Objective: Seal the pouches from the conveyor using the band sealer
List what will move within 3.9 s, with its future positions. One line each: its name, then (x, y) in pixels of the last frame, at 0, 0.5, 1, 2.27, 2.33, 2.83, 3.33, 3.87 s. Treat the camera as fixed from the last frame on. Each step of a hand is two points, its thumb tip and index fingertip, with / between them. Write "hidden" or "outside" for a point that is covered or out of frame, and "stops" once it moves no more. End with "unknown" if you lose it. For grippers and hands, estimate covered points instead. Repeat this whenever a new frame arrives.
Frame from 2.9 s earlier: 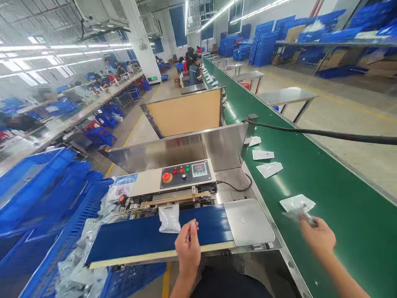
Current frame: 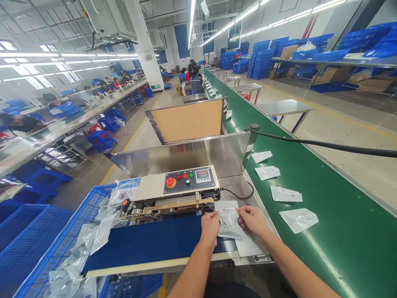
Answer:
white plastic pouch: (228, 219) (195, 222) (195, 222) hidden hidden hidden hidden hidden
white plastic pouch: (299, 219) (299, 219) (307, 198) (223, 217) (219, 215) (190, 211) stops
white plastic pouch: (286, 195) (286, 195) (286, 195) (286, 195) (286, 195) (286, 195) (315, 228) (248, 219)
left hand: (222, 207)/(223, 219) (176, 224)/(175, 223) (191, 224)/(191, 223) (221, 209)/(224, 217) (219, 207)/(221, 213) (174, 224)/(173, 224) (184, 233)/(183, 232) (229, 219)/(234, 233)
right hand: (234, 207)/(239, 215) (260, 197)/(260, 203) (300, 206)/(301, 211) (237, 213)/(242, 222) (233, 210)/(237, 218) (265, 209)/(265, 216) (319, 229)/(319, 238) (248, 223)/(242, 227)

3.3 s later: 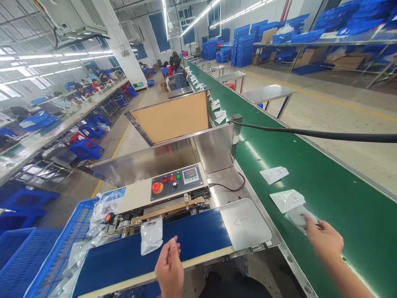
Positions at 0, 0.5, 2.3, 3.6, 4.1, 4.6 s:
white plastic pouch: (300, 218) (224, 227) (137, 241) hidden hidden hidden
white plastic pouch: (287, 199) (287, 199) (321, 245) (214, 215) (182, 226) (182, 226)
left hand: (174, 240)/(176, 238) (218, 219)/(226, 231) (196, 229)/(199, 225) (207, 206)/(209, 211) (166, 230)/(164, 227) (174, 231)/(176, 227)
right hand: (306, 211)/(306, 219) (237, 221)/(232, 224) (324, 228)/(326, 235) (216, 203)/(223, 211) (263, 204)/(262, 207) unknown

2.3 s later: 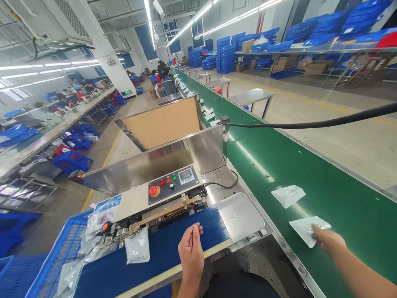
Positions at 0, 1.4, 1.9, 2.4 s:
white plastic pouch: (308, 228) (212, 213) (181, 228) (181, 228)
left hand: (196, 226)/(198, 224) (204, 204)/(207, 210) (166, 233)/(163, 232) (174, 232)/(176, 229)
right hand: (309, 212)/(312, 219) (213, 201)/(220, 208) (255, 196)/(256, 200) unknown

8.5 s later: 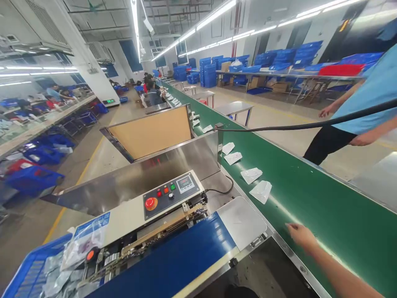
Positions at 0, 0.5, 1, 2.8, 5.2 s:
white plastic pouch: (261, 191) (257, 194) (249, 199) (154, 265) hidden
white plastic pouch: (251, 175) (251, 175) (251, 175) (268, 192) (114, 290)
white plastic pouch: (233, 157) (233, 157) (233, 157) (233, 157) (269, 197)

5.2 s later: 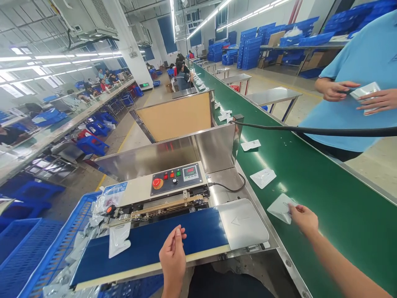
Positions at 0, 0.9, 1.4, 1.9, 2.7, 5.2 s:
white plastic pouch: (282, 207) (219, 218) (193, 220) (160, 227) (160, 227) hidden
white plastic pouch: (263, 177) (263, 177) (263, 177) (277, 204) (223, 220) hidden
left hand: (180, 229)/(181, 226) (211, 208)/(213, 223) (181, 213)/(184, 215) (150, 248)/(153, 245) (221, 214)/(228, 218) unknown
right hand: (288, 198)/(292, 207) (226, 207)/(232, 217) (210, 203)/(214, 212) (283, 193)/(284, 202) (231, 219)/(228, 218) unknown

